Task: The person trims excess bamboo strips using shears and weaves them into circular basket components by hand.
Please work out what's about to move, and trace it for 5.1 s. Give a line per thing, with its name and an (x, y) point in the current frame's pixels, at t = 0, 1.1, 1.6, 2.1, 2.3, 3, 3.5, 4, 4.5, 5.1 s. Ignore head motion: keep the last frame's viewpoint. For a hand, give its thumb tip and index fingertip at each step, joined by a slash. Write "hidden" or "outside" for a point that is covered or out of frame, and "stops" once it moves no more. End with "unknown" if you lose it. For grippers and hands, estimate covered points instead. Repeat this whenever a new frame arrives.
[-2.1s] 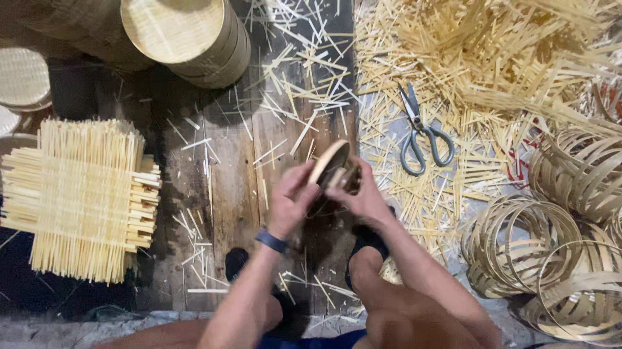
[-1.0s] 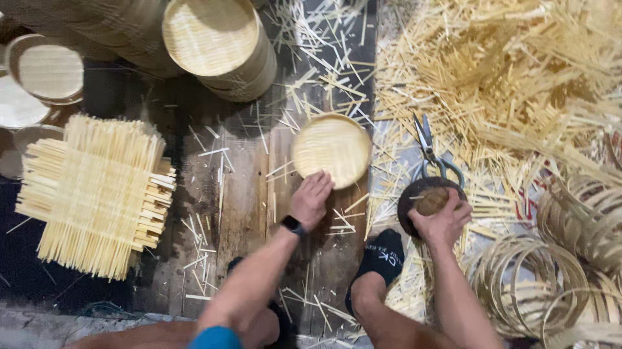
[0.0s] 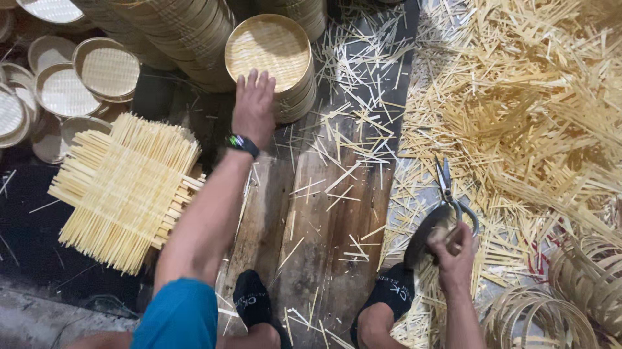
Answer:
dark round wooden mold: (431, 236) (343, 208) hidden hidden hidden hidden hidden hidden hidden hidden
woven bamboo mat: (129, 192) (132, 176) (344, 206) (348, 211) (351, 206) (357, 205) stops
thin bamboo hoop: hidden hidden hidden hidden outside outside outside (518, 335) (408, 280) (381, 212)
left hand: (269, 104)/(274, 86) (136, 168)/(135, 160) (355, 271)/(366, 254) (333, 231)/(320, 206) (335, 230)/(319, 202) (341, 250)/(355, 223) (375, 233)/(375, 207) (431, 224)/(450, 224) (395, 191)/(378, 242) (326, 166)/(335, 184)
right hand: (432, 239)/(454, 222) (374, 246)/(375, 244) (398, 236)/(393, 235) (391, 242)/(404, 231) (366, 238)/(381, 227) (498, 294)/(519, 292) outside (493, 291)/(504, 266) (388, 249)/(397, 248) (463, 203)/(436, 218)

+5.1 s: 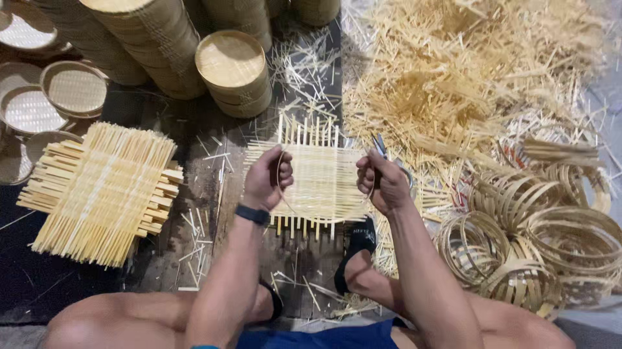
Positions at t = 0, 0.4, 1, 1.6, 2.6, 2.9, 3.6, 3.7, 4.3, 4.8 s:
dark round wooden mold: hidden hidden hidden hidden hidden hidden hidden hidden (311, 186) (301, 198)
woven bamboo mat: (313, 181) (313, 181) (313, 181) (313, 181) (303, 188) (308, 187) (306, 194) (308, 194) (315, 187) (305, 193)
thin bamboo hoop: (326, 184) (314, 191) (305, 201) (307, 202) (311, 208) (313, 215) (305, 218) (306, 215) hidden hidden
gray-handled metal shears: (389, 163) (389, 163) (389, 163) (389, 163) (389, 163) (389, 163) (389, 163) (389, 163) (389, 163) (379, 188)
left hand: (277, 144)/(286, 158) (272, 156)/(281, 166) (276, 192)/(272, 187) (276, 197)/(271, 193) (298, 181)/(297, 173) (309, 173)/(308, 171) (304, 169)/(298, 177) (307, 167)/(300, 174) (301, 210)/(309, 203) (325, 208)/(299, 181)
right hand: (376, 149)/(362, 166) (354, 168)/(348, 177) (335, 193)/(338, 188) (337, 191)/(340, 189) (300, 222)/(307, 195) (292, 230)/(291, 207) (316, 170)/(319, 184) (323, 165)/(319, 178) (402, 191)/(406, 193) (379, 214)/(385, 208)

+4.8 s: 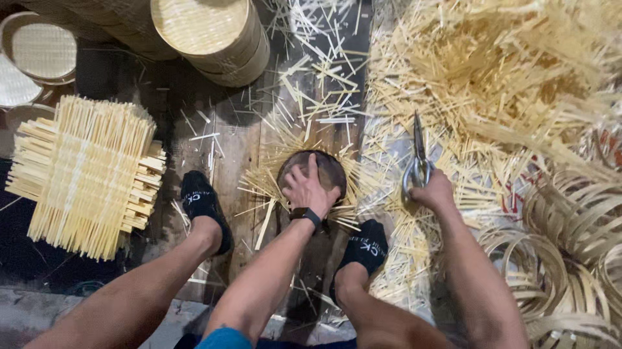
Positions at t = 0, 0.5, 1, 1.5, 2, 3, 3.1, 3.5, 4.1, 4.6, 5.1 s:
dark round wooden mold: (312, 178) (319, 179) (318, 180) (326, 181) (326, 191) (318, 192) (320, 191) (312, 190) stops
woven bamboo mat: (311, 181) (319, 181) (318, 182) (325, 184) (324, 192) (317, 193) (320, 193) (312, 191) stops
gray-handled metal shears: (419, 163) (392, 209) (378, 190) (372, 177) (384, 177) (370, 178) (365, 174) (359, 171) hidden hidden (354, 171)
left hand: (340, 193)/(311, 157) (330, 206)/(341, 166) (337, 199)/(324, 164) (331, 210)/(337, 175) (328, 215)/(339, 180) (325, 215)/(337, 184) (321, 218)/(335, 191) (334, 196)/(295, 164) (330, 213)/(320, 167) (337, 210)/(326, 168) (320, 226)/(338, 189)
right hand: (413, 195)/(423, 187) (388, 222)/(400, 203) (375, 200)/(396, 185) (384, 185)/(398, 181) (398, 184)/(403, 178) (390, 183)/(393, 178) (388, 180)/(390, 178) (381, 178)/(387, 175) (389, 184)/(399, 184) (387, 181)/(397, 181) (375, 185)/(385, 181)

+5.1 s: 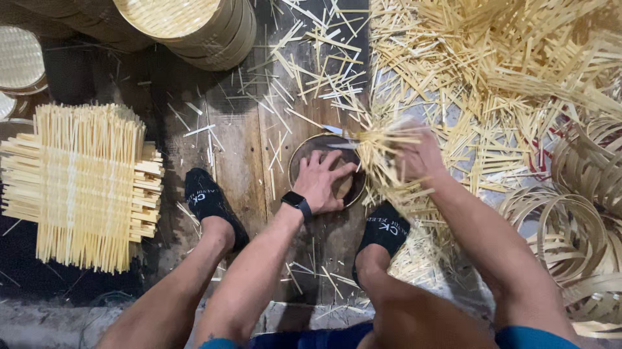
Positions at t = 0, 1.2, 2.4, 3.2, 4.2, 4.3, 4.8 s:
dark round wooden mold: (327, 172) (338, 168) (339, 172) (339, 168) (393, 171) (423, 163) (442, 164)
woven bamboo mat: (327, 173) (339, 168) (340, 172) (339, 169) (324, 157) (316, 154) (328, 124)
gray-handled metal shears: (367, 142) (477, 207) (436, 136) stops
left hand: (338, 205)/(353, 165) (347, 199)/(361, 176) (351, 135)/(342, 133) (301, 164)/(304, 162) (291, 141)/(294, 150) (285, 136)/(284, 141) (319, 169)/(330, 152)
right hand: (391, 155)/(402, 149) (494, 197)/(508, 192) (369, 163)/(371, 167) (375, 173)/(373, 177) (410, 175)/(409, 148) (429, 168)/(443, 145) (419, 169)/(462, 145)

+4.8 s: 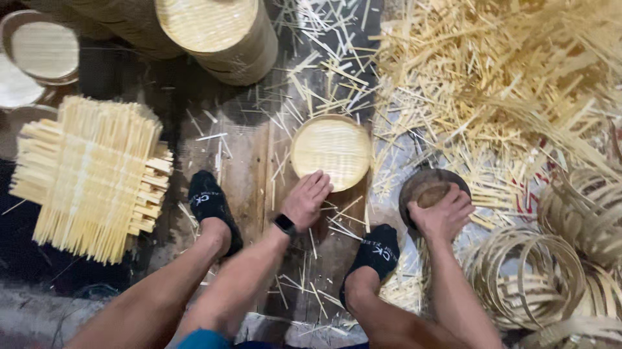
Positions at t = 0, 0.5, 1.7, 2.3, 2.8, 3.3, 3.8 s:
dark round wooden mold: (434, 201) (434, 195) (326, 174) (318, 171) (318, 171) hidden hidden
woven bamboo mat: (331, 152) outside (204, 1) stops
woven bamboo mat: (93, 177) (93, 177) (93, 177) (92, 166) outside (323, 169) (322, 166)
left hand: (318, 193)/(330, 179) (218, 58)/(226, 36) (301, 160)/(300, 149) (152, 173)/(160, 161) (103, 188)/(96, 177) (319, 210)/(319, 188) (309, 190)/(290, 168)
right hand: (413, 203)/(453, 185) (414, 200)/(454, 180) (360, 176)/(359, 181) (372, 201)/(369, 201) (375, 193)/(366, 194) (377, 200)/(380, 201) (347, 199)/(364, 177)

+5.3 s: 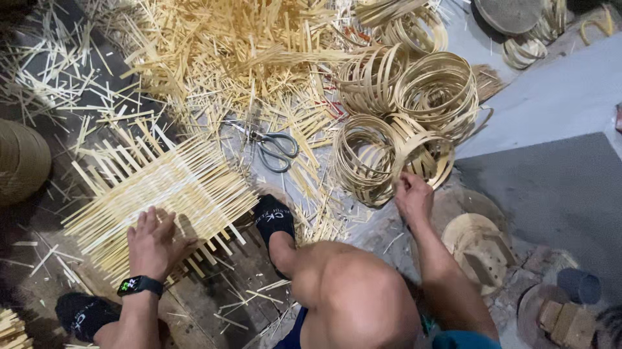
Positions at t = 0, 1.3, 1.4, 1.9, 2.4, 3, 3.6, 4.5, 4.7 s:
thin bamboo hoop: (424, 163) (201, 208) (216, 213) (225, 257) (172, 228) (153, 208) (180, 215) (186, 216) (186, 217)
left hand: (195, 239)/(172, 212) (160, 192)/(168, 175) (150, 205)/(164, 192) (111, 204)/(166, 233) (77, 222)/(105, 225) (83, 222)/(100, 226) (147, 238)/(139, 238) (151, 241)/(141, 242) (151, 240)/(142, 241)
right hand: (399, 178)/(402, 173) (181, 188)/(164, 159) (158, 197)/(146, 180) (157, 233)/(158, 225) (178, 153)/(186, 174) (192, 177)/(196, 170) (209, 188)/(210, 181) stops

